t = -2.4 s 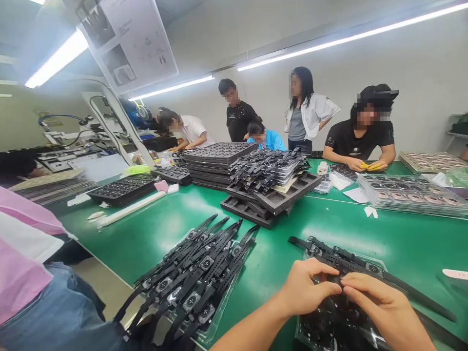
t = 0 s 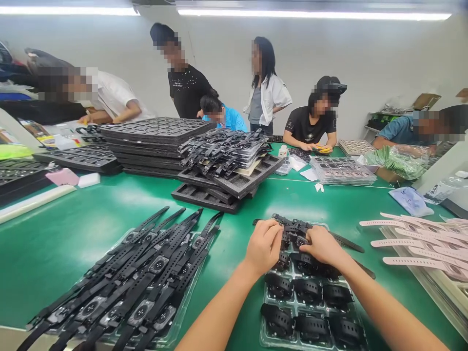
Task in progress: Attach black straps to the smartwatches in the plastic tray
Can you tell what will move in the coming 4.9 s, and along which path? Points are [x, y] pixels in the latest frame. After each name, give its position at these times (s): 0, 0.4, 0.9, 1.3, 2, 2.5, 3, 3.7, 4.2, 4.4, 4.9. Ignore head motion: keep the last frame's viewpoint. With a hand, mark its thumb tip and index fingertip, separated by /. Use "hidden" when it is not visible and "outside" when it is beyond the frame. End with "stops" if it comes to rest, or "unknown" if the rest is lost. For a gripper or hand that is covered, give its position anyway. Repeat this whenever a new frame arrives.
black smartwatch with strap: [302, 241] [310, 226] [296, 247] [305, 243] [298, 246] [299, 240] [302, 246] [318, 258] [312, 255] [300, 244] [310, 245]
left hand: [280, 232]/[285, 231] [294, 243]/[294, 228] [281, 225]/[281, 224] [291, 254]/[302, 241] [303, 258]/[303, 241] [302, 246]/[296, 234] [312, 256]/[306, 245] [322, 272]/[318, 270] [318, 267]/[322, 277] [306, 253]/[310, 249] [297, 252]/[308, 244]
right hand: [303, 247]/[308, 245] [310, 229]/[312, 233] [310, 245]/[307, 242] [302, 244]/[300, 239] [306, 241]/[306, 244] [311, 238]/[304, 240] [309, 242]/[303, 240] [323, 236]/[318, 241] [325, 231]/[320, 222] [303, 248]/[302, 241] [314, 236]/[306, 245]

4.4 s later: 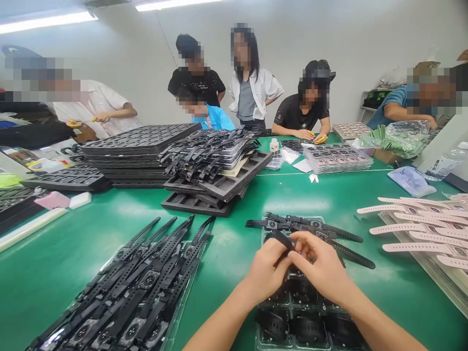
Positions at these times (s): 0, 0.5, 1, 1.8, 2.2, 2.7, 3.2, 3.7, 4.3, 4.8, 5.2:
black smartwatch with strap: [287, 246] [295, 246] [291, 245] [291, 249] [291, 247] [291, 251] [290, 249] [285, 251] [286, 255] [286, 256] [284, 253]
left hand: [294, 254]/[300, 249] [284, 255]/[294, 246] [285, 253]/[295, 252] [292, 261]/[288, 235] [288, 256]/[288, 244] [290, 259]/[291, 245] [288, 255]/[290, 243] [290, 257]/[289, 245] [296, 262]/[292, 246] [296, 261]/[292, 247] [289, 257]/[290, 245]
right hand: [290, 250]/[289, 242] [299, 237]/[294, 245] [292, 246]/[286, 252] [295, 248]/[298, 244] [300, 245]/[302, 227] [301, 248]/[294, 235] [302, 245]/[296, 246] [294, 251]/[290, 245] unknown

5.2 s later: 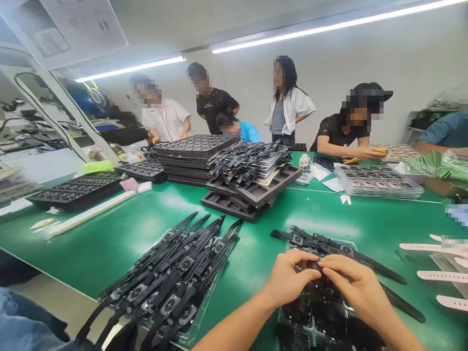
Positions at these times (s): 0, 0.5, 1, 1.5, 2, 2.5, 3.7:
black smartwatch with strap: [314, 266] [320, 271] [319, 274] [317, 274] [308, 254] [319, 261] hidden
black smartwatch with strap: [386, 292] hidden hidden hidden hidden [352, 263] [316, 267]
left hand: [318, 274]/[318, 261] [316, 274]/[326, 272] [311, 278]/[320, 273] [304, 267]/[314, 265] [296, 247]/[302, 241] [300, 254]/[308, 251] [310, 273]/[321, 259]
right hand: [321, 268]/[314, 267] [320, 274]/[318, 267] [323, 273]/[320, 271] [324, 275]/[318, 259] [323, 256]/[316, 252] [351, 268]/[361, 272] [319, 263]/[318, 262]

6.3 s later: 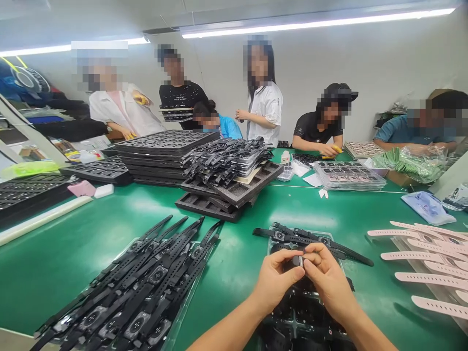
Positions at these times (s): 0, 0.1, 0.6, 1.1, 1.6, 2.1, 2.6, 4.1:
black smartwatch with strap: [298, 260] [297, 261] [302, 268] [308, 270] [304, 258] [304, 255] [304, 260] [301, 271]
left hand: [308, 271]/[304, 258] [309, 272]/[304, 259] [313, 278]/[310, 279] [316, 281]/[315, 278] [296, 268]/[298, 256] [296, 267]/[305, 265] [295, 267]/[294, 254] [300, 262]/[302, 270]
right hand: [304, 260]/[303, 254] [303, 260]/[301, 253] [304, 267]/[306, 269] [319, 245]/[318, 239] [310, 248]/[305, 257] [308, 254]/[302, 260] [319, 250]/[309, 250] [296, 278]/[294, 247]

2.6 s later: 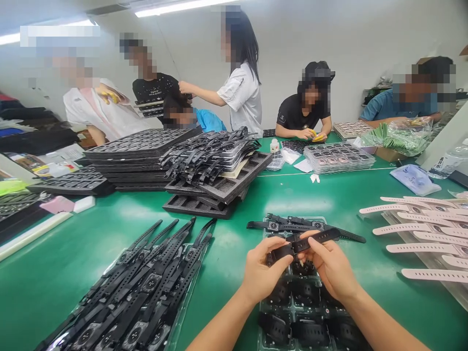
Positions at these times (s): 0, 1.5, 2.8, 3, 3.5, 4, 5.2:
black smartwatch with strap: [295, 249] [293, 260] [295, 246] [294, 247] [289, 245] [280, 248] [284, 250]
left hand: [288, 256]/[286, 244] [291, 252]/[295, 259] [286, 258]/[294, 253] [285, 257]/[295, 252] [287, 256]/[295, 250] [285, 248]/[283, 246] [290, 257]/[287, 251]
right hand: [309, 238]/[301, 239] [289, 268]/[285, 237] [295, 246]/[296, 262] [295, 246]/[297, 264] [293, 255]/[285, 247] [289, 263]/[282, 244] [292, 263]/[286, 247]

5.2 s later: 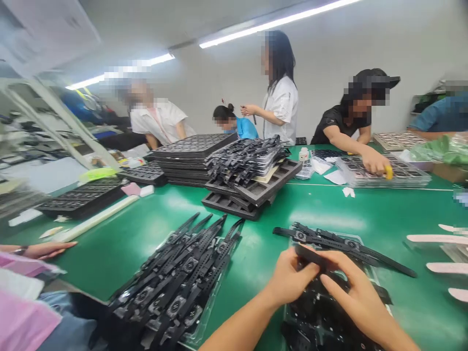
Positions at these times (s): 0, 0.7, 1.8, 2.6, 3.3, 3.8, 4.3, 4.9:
black smartwatch with strap: [316, 260] [325, 263] [328, 260] [314, 257] [321, 267] [329, 258] [323, 263] [324, 261]
left hand: [325, 268]/[319, 262] [324, 270]/[323, 261] [320, 270]/[329, 265] [317, 257]/[322, 259] [324, 273]/[327, 265] [322, 268]/[322, 257] [325, 274]/[321, 254] [327, 278]/[324, 254]
right hand: [323, 275]/[317, 258] [335, 259]/[328, 254] [330, 259]/[329, 270] [323, 272]/[314, 253] [326, 272]/[326, 265] [342, 261]/[347, 232] [336, 262]/[326, 264] [336, 264]/[330, 259]

